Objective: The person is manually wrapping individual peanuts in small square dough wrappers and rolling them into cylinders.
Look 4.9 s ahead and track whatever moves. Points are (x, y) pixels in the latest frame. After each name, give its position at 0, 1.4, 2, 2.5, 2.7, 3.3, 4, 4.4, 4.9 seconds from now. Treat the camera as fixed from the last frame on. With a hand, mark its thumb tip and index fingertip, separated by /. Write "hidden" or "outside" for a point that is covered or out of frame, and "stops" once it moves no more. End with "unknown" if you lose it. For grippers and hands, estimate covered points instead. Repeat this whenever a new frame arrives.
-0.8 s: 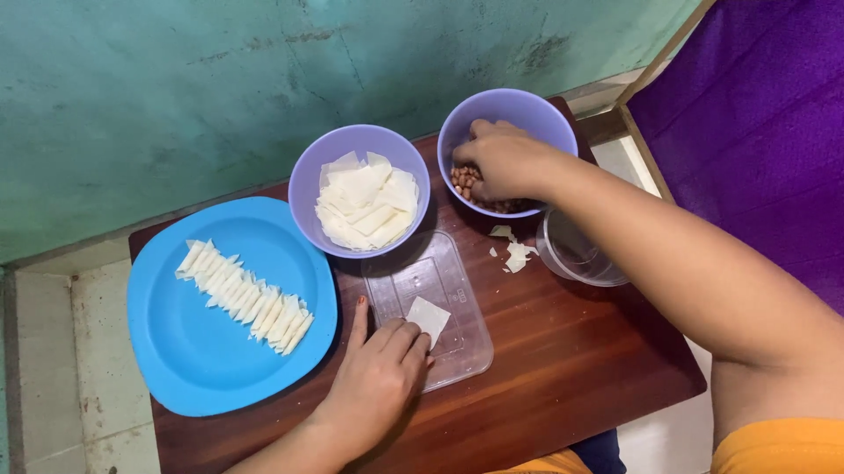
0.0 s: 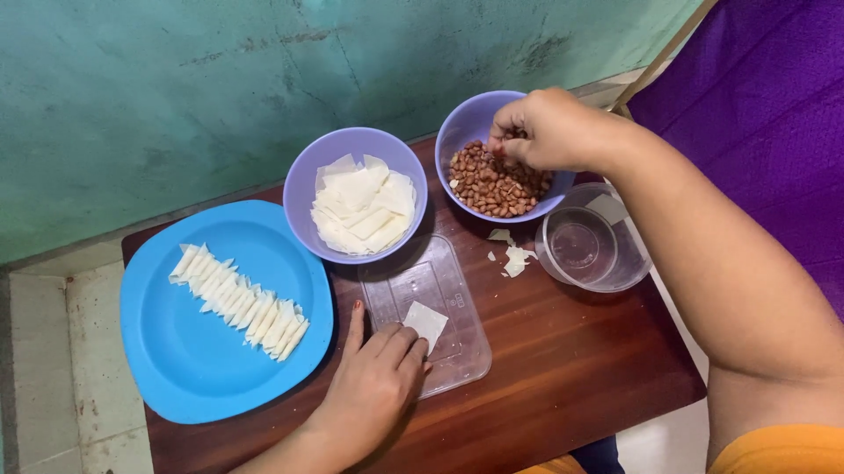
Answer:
left hand: (427, 363)/(423, 344) (424, 364)/(425, 342) (425, 363)/(423, 343) (426, 365)/(424, 340) (426, 362)/(424, 339) (425, 362)/(422, 353) (431, 356)/(422, 325) (434, 352)/(428, 338) (432, 343)/(427, 337)
right hand: (505, 147)/(497, 156) (512, 87)/(491, 135) (491, 165)/(528, 162) (540, 193)/(532, 189) (546, 185)/(536, 194) (528, 186)/(527, 187) (439, 341)/(444, 337) stops

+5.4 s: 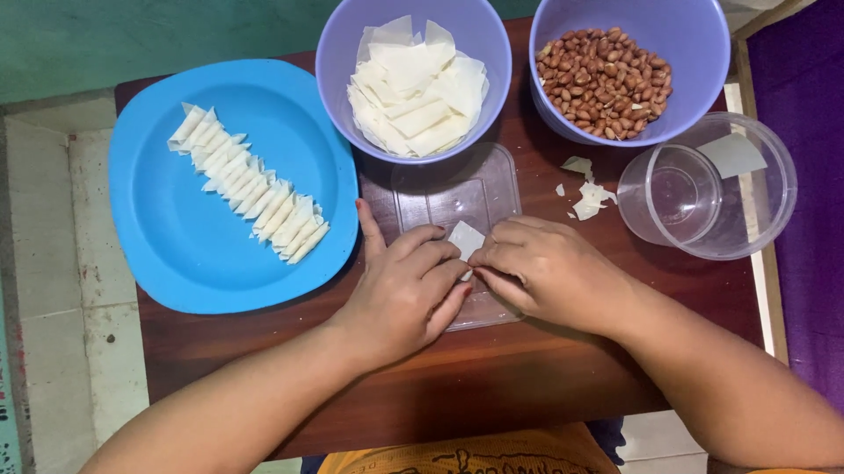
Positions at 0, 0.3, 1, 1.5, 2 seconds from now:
right hand: (479, 271)/(485, 270) (480, 270)/(485, 271) (484, 276)/(481, 271) (481, 275)/(485, 271) (497, 266)/(482, 264)

